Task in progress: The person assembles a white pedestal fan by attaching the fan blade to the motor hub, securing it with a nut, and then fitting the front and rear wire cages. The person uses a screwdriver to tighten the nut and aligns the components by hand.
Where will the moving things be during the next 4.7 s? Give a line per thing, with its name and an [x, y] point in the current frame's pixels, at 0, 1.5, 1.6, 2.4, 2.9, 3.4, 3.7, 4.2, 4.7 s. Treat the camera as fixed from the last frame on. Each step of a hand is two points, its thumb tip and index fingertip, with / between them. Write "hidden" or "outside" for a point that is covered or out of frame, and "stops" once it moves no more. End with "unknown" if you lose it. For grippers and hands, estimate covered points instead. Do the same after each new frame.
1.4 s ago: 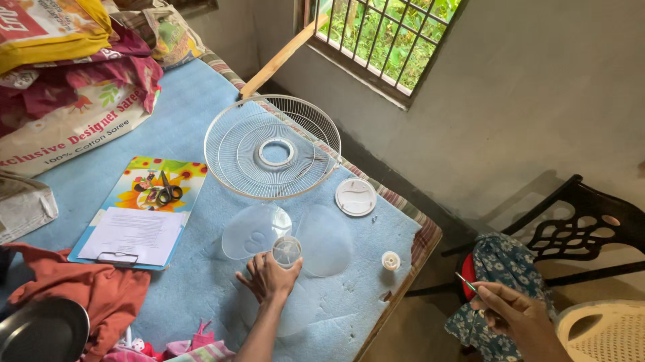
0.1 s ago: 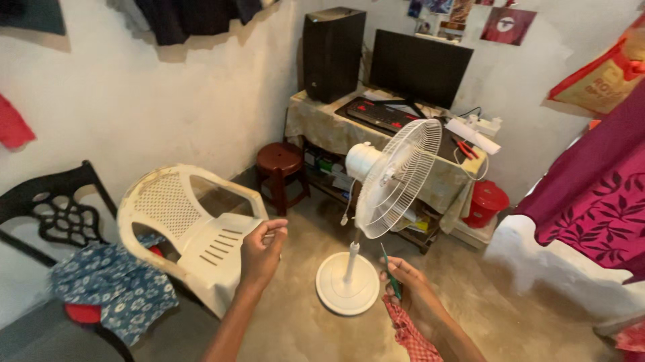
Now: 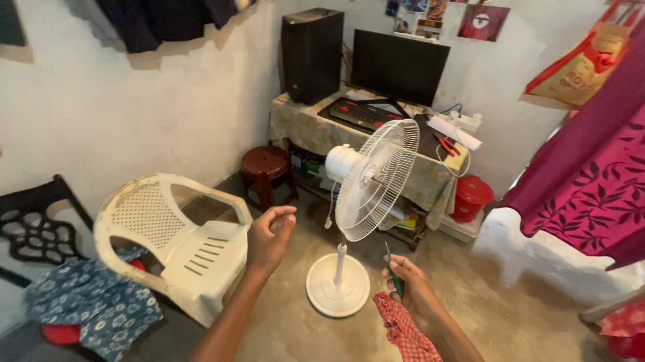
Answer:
white plastic lock nut ring: [368, 176] [351, 173] [351, 174] [353, 169] [351, 170] [348, 172] [353, 170] stops
left hand: [291, 219]/[291, 212] [341, 155]/[342, 143] stops
right hand: [392, 264]/[384, 260] [354, 178]/[360, 175] [349, 178]/[357, 176] [346, 181]/[355, 171] [346, 176]/[354, 172] [343, 180]/[352, 182] [346, 179]/[357, 172] stops

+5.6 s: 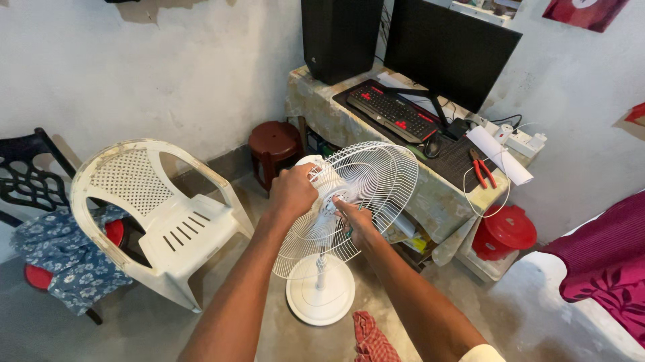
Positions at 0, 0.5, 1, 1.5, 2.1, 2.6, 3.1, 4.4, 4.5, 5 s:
right hand: [335, 200]/[337, 208] [329, 210]/[347, 202] [339, 202]/[350, 205] [331, 215]/[343, 205] [334, 206]/[343, 211] [335, 221]/[347, 200] [334, 207]/[345, 206] [330, 219]/[345, 201] [335, 212]/[351, 203] [330, 209]/[343, 200]

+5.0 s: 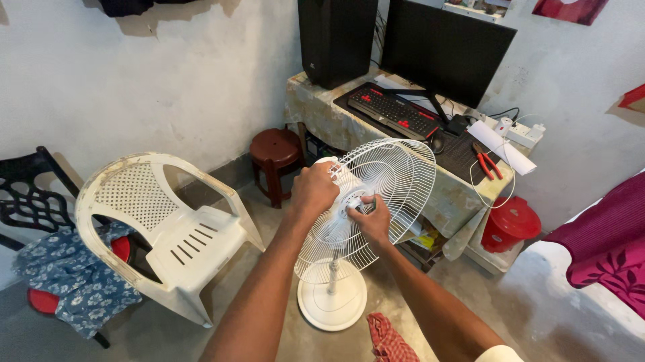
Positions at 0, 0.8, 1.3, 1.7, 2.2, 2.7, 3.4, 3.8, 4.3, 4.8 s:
right hand: [349, 208]/[360, 199] [357, 201]/[359, 210] [354, 220]/[358, 205] [362, 199]/[361, 210] [354, 211]/[367, 203] [352, 214]/[368, 206] [353, 204]/[363, 206] [354, 217]/[371, 202] [351, 213]/[366, 204] [352, 207]/[361, 211]

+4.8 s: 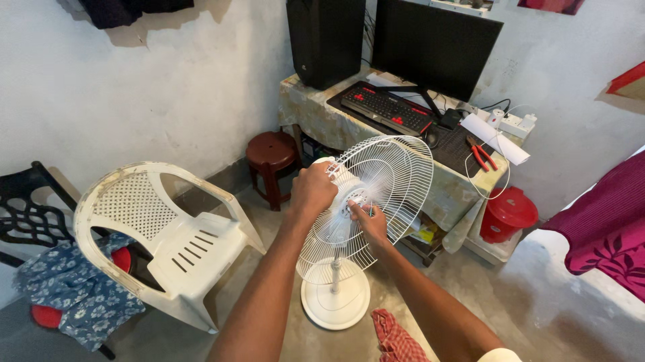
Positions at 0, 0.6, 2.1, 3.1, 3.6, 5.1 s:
left hand: [328, 184]/[333, 175] [328, 184]/[334, 174] [328, 185]/[332, 176] [327, 186]/[332, 179] [328, 185]/[332, 177] [320, 174]/[320, 168]
right hand: [350, 205]/[360, 209] [351, 208]/[369, 197] [350, 211]/[368, 200] [355, 203]/[359, 210] [353, 208]/[369, 203] [351, 204]/[357, 209]

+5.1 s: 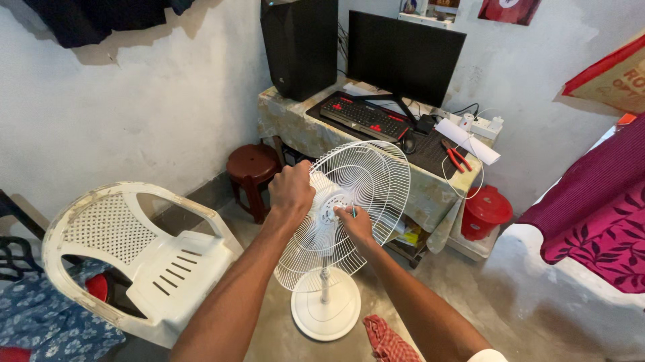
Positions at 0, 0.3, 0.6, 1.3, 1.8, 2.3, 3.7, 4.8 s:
white plastic lock nut ring: [340, 210] [340, 210] [341, 211] [341, 209] [342, 207] [340, 208] [348, 211] [440, 227]
right hand: [336, 210]/[342, 214] [336, 209]/[340, 215] [336, 208]/[340, 214] [333, 219]/[351, 200] [337, 207]/[348, 206] [335, 207]/[342, 210] [341, 220]/[353, 204] [453, 219]/[431, 220]

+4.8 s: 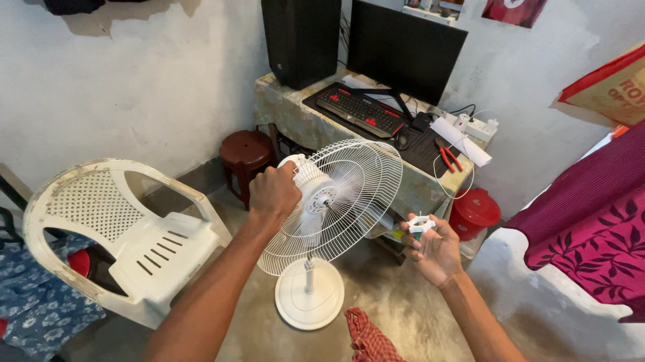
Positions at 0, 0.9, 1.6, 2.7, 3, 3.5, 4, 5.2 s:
white plastic lock nut ring: [420, 224] [418, 197] [164, 357] outside outside outside outside hidden
green-handled screwdriver: [419, 229] [418, 217] [212, 309] outside outside outside hidden [409, 351]
left hand: [291, 179]/[293, 171] [317, 209]/[293, 169] outside unknown
right hand: [433, 218]/[412, 217] [433, 188]/[408, 186] [195, 344]/[170, 307] outside outside outside outside [380, 333]/[365, 333]

